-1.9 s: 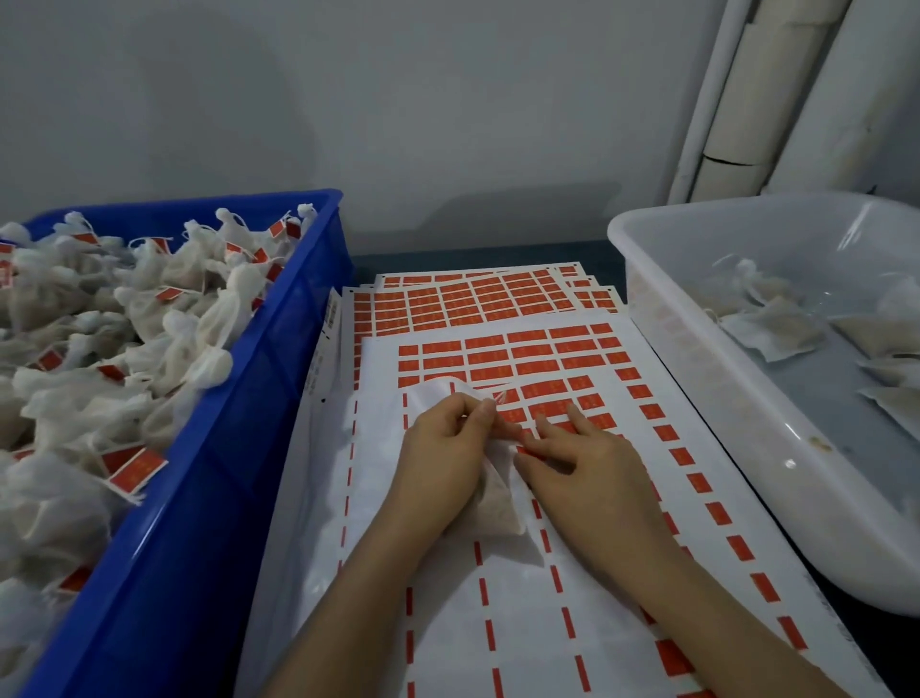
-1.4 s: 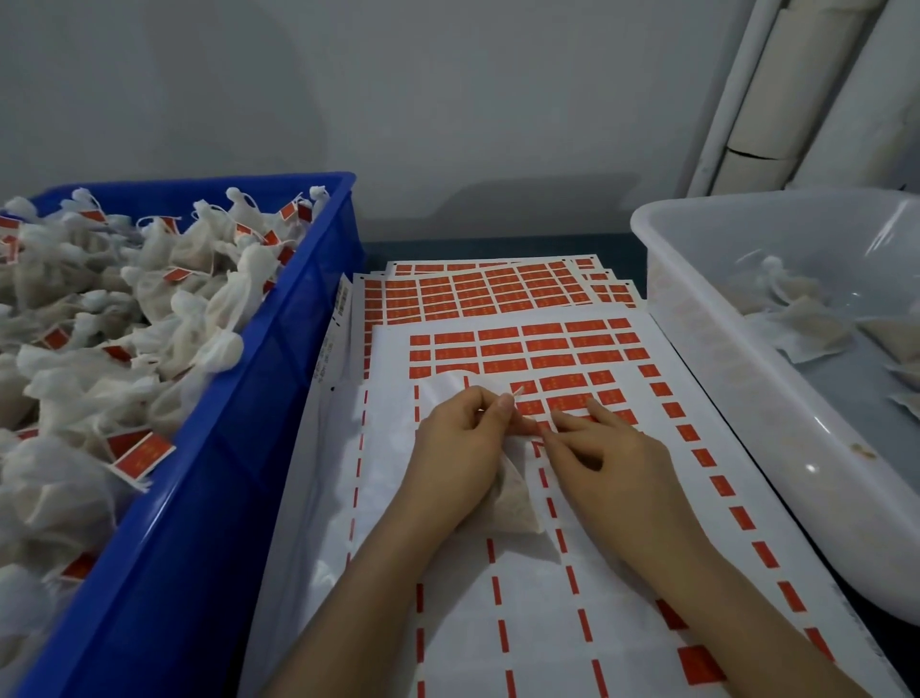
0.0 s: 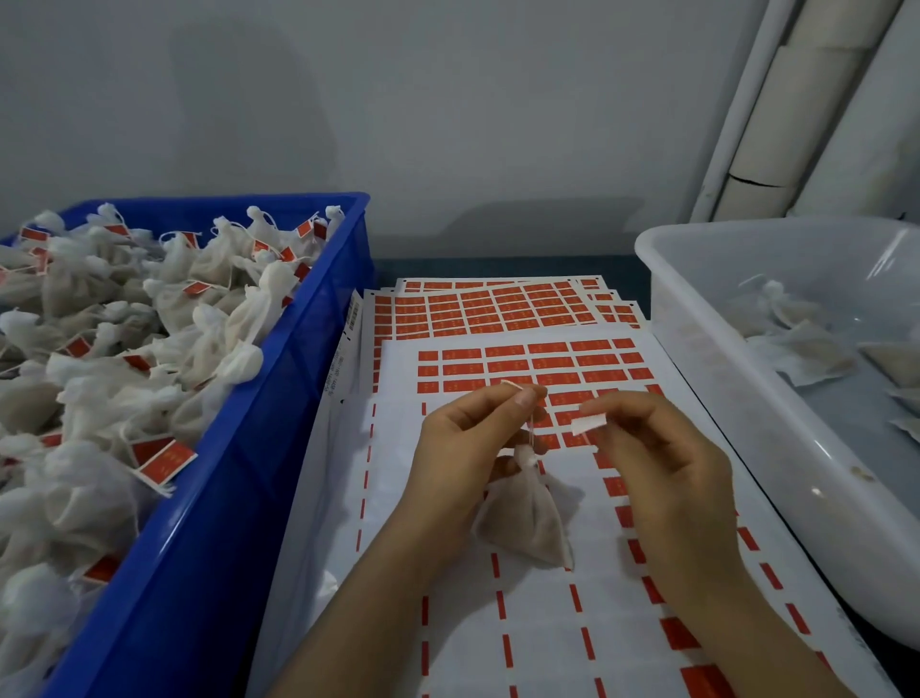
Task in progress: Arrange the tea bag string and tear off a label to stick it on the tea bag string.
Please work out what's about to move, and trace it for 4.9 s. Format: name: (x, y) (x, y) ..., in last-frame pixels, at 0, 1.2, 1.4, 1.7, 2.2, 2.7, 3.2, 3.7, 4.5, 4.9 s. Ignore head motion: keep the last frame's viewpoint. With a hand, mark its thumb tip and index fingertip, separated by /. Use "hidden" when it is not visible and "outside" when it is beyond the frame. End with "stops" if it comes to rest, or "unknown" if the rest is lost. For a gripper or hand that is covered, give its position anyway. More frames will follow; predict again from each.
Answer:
white drawstring tea bag: (525, 515) (514, 493) (516, 494) (515, 494) (517, 493) (526, 500) (524, 495) (521, 494) (517, 488) (517, 482)
red sticker label: (588, 423) (509, 392) (515, 387) (516, 389) (524, 385) (535, 377) (542, 413) (537, 408) stops
left hand: (534, 391)/(547, 389) (512, 376)/(523, 361) (515, 380)/(527, 355) (518, 383)/(530, 362) (513, 383)/(532, 366) (556, 404)/(559, 362) (544, 407)/(535, 352) (534, 403)/(533, 396) (539, 411)/(533, 388) (530, 411)/(540, 384)
right hand: (592, 424)/(588, 406) (531, 387)/(528, 359) (538, 381)/(540, 347) (533, 383)/(541, 341) (534, 384)/(540, 349) (563, 372)/(563, 341) (576, 366)/(545, 371) (562, 382)/(557, 378) (555, 386)/(550, 379) (545, 391)/(541, 381)

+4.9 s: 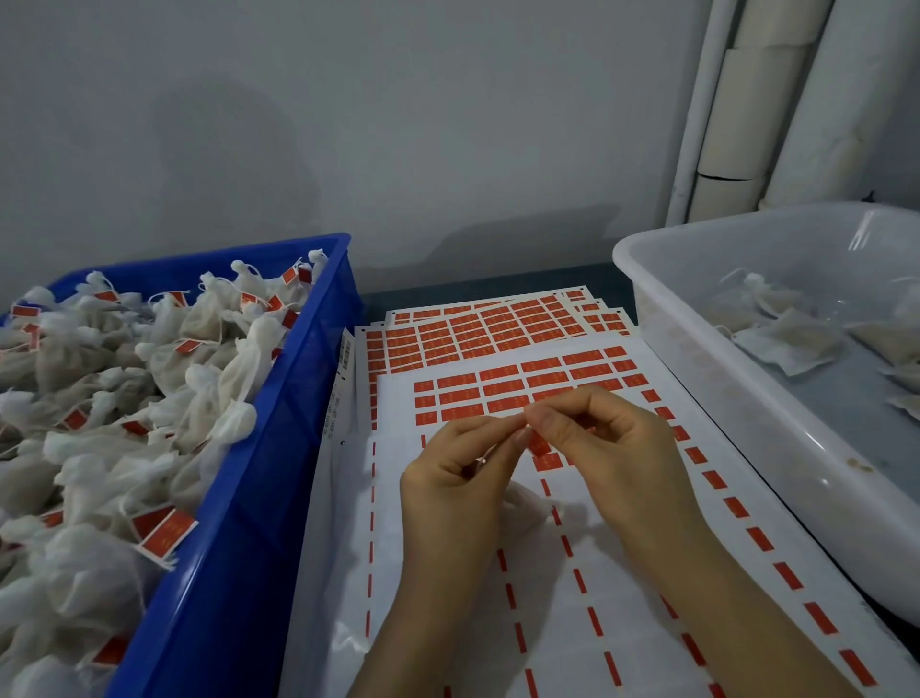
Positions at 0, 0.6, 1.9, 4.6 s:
white drawstring tea bag: (520, 511) (523, 513) (512, 519) (179, 410)
red sticker label: (529, 429) (529, 429) (511, 413) (209, 383)
left hand: (526, 437)/(532, 409) (534, 435)/(539, 411) (488, 411)/(501, 407) (435, 413)/(457, 419)
right hand: (537, 416)/(533, 405) (536, 413)/(530, 398) (523, 427)/(523, 421) (379, 261)/(361, 257)

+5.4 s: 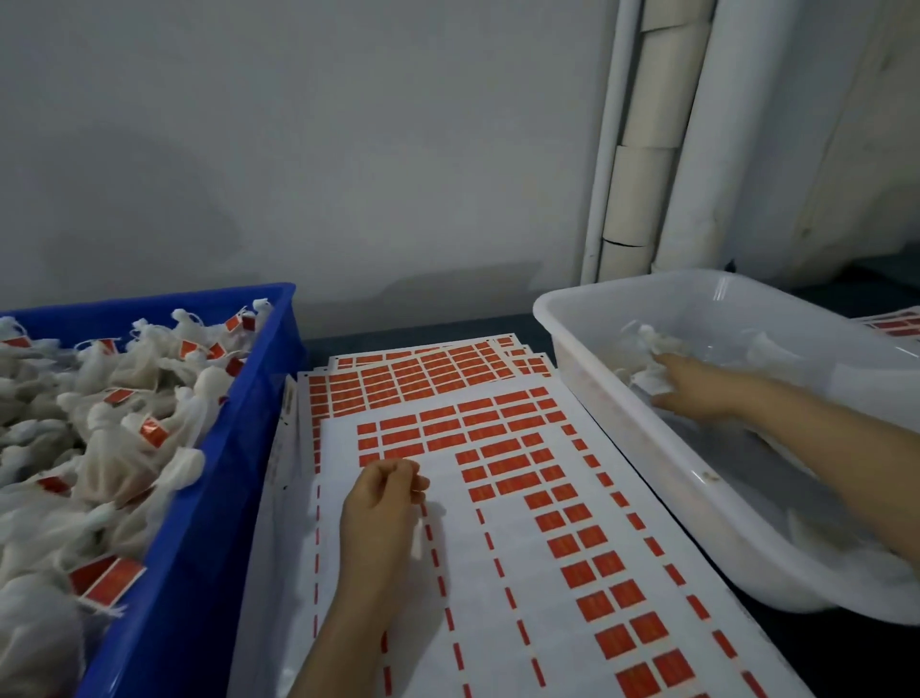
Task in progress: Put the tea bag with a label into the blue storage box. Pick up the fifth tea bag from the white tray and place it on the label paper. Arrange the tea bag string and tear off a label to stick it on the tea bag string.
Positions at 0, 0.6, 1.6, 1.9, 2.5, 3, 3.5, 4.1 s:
white drawstring tea bag: (657, 383) (679, 408) (664, 378) (568, 345) (424, 469) (426, 490) (427, 492) (416, 493)
left hand: (399, 454)/(418, 462) (402, 456)/(417, 464) (403, 458)/(419, 463) (406, 446)/(421, 452) (466, 466)/(453, 457) (439, 454)/(430, 456) (456, 456)/(448, 460) (458, 453)/(456, 461)
right hand: (645, 398)/(650, 357) (667, 386)/(670, 401) (655, 333)/(654, 344) (559, 283)/(550, 264) (467, 440)/(458, 431) (461, 448)/(448, 440) (468, 446)/(463, 443) (467, 453)/(462, 439)

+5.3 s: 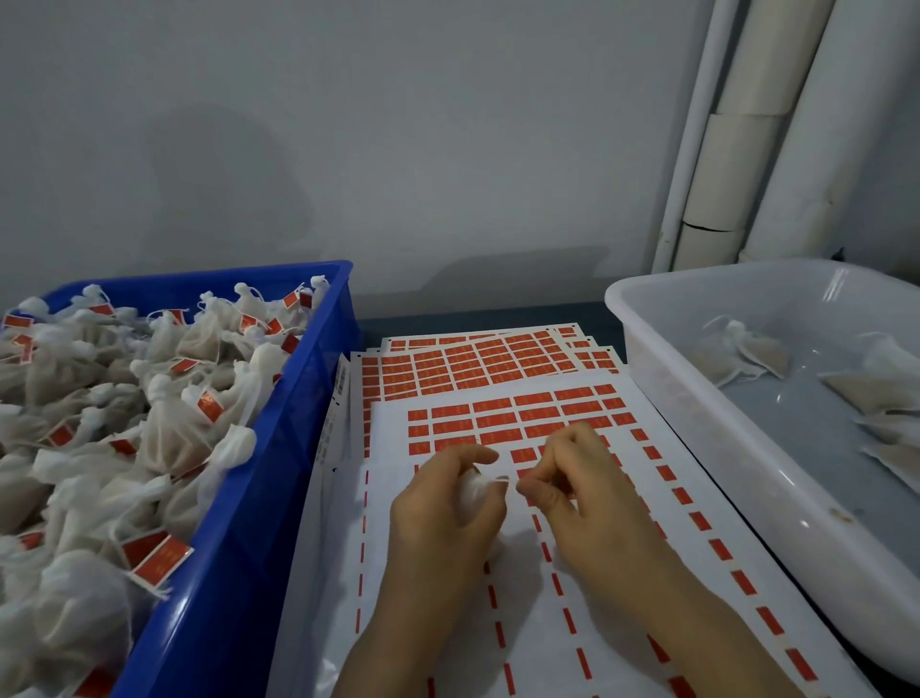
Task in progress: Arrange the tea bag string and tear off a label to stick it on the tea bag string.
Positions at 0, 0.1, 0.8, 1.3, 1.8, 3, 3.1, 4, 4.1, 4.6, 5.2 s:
white drawstring tea bag: (482, 499) (484, 499) (502, 505) (496, 500) (463, 518) (470, 509) (467, 505) (467, 509) (468, 506) (508, 542) (520, 554)
left hand: (514, 478)/(503, 458) (518, 480)/(512, 458) (512, 494)/(520, 516) (487, 457)/(518, 518) (468, 460)/(476, 479) (490, 488)/(461, 460) (485, 480)/(450, 447) (460, 461)/(473, 450) (464, 459)/(489, 452) (477, 468)/(500, 490) (509, 489)/(530, 495)
right hand: (517, 466)/(533, 482) (522, 459)/(531, 472) (544, 460)/(548, 465) (509, 489)/(501, 492) (480, 517)/(484, 526) (477, 511)/(479, 495) (471, 517)/(473, 499) (472, 512)/(480, 499) (476, 506)/(484, 490) (500, 498)/(506, 482) (509, 479)/(502, 453)

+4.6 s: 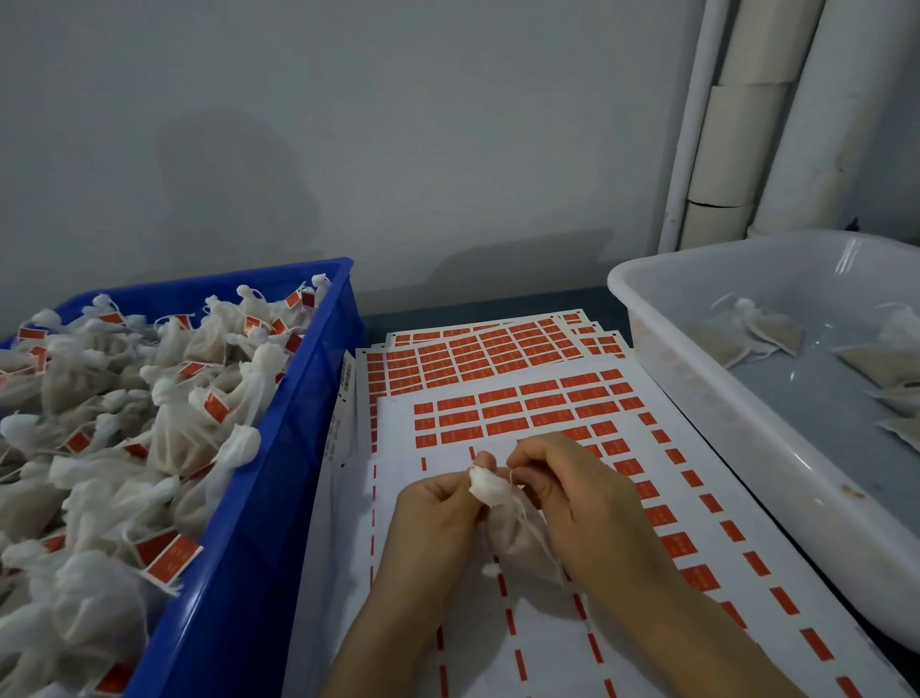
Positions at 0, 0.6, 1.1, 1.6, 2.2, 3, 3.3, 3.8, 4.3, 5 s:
white drawstring tea bag: (515, 530) (526, 541) (531, 538) (531, 538) (518, 535) (500, 521) (526, 538) (521, 534) (500, 543) (524, 533)
left hand: (480, 458)/(505, 478) (514, 478)/(535, 483) (510, 470)/(524, 480) (517, 481)/(522, 484) (504, 481)/(512, 488) (492, 456)/(519, 457) (521, 474)/(533, 479) (496, 463)/(512, 474) (497, 451)/(512, 454) (548, 480)/(539, 453)
right hand: (505, 487)/(511, 470) (513, 467)/(506, 442) (531, 438)/(520, 438) (502, 500)/(534, 459) (496, 485)/(494, 475) (508, 479)/(501, 460) (515, 441)/(482, 446) (519, 457)/(517, 454) (508, 467)/(500, 483) (529, 457)/(528, 469)

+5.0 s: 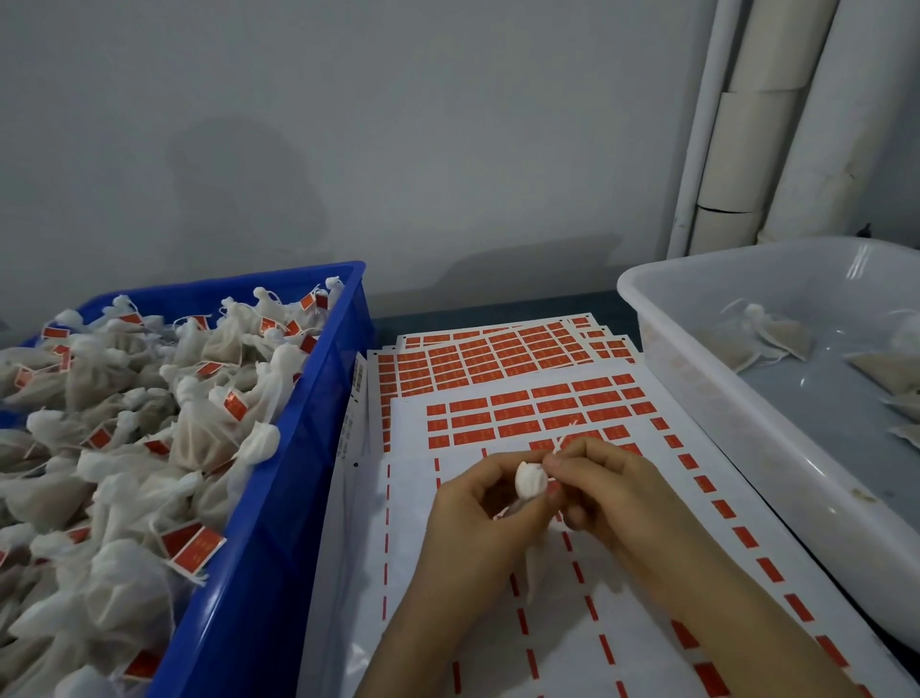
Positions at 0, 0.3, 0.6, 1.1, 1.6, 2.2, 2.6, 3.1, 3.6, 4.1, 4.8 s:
white drawstring tea bag: (535, 533) (515, 521) (508, 513) (535, 538) (544, 547) (559, 562) (553, 606) (541, 570) stops
left hand: (559, 481)/(551, 454) (525, 460)/(528, 462) (527, 476)/(532, 476) (549, 499)/(544, 484) (557, 497)/(554, 501) (565, 493)/(576, 509) (548, 474)/(555, 477) (520, 460)/(529, 475) stops
right hand: (540, 458)/(539, 469) (546, 450)/(531, 445) (560, 448)/(546, 443) (553, 448)/(542, 455) (557, 439)/(549, 449) (570, 446)/(559, 440) (555, 445)/(548, 446) (529, 492)/(544, 454) (538, 484)/(543, 460) (537, 487)/(550, 463) (539, 480)/(549, 462)

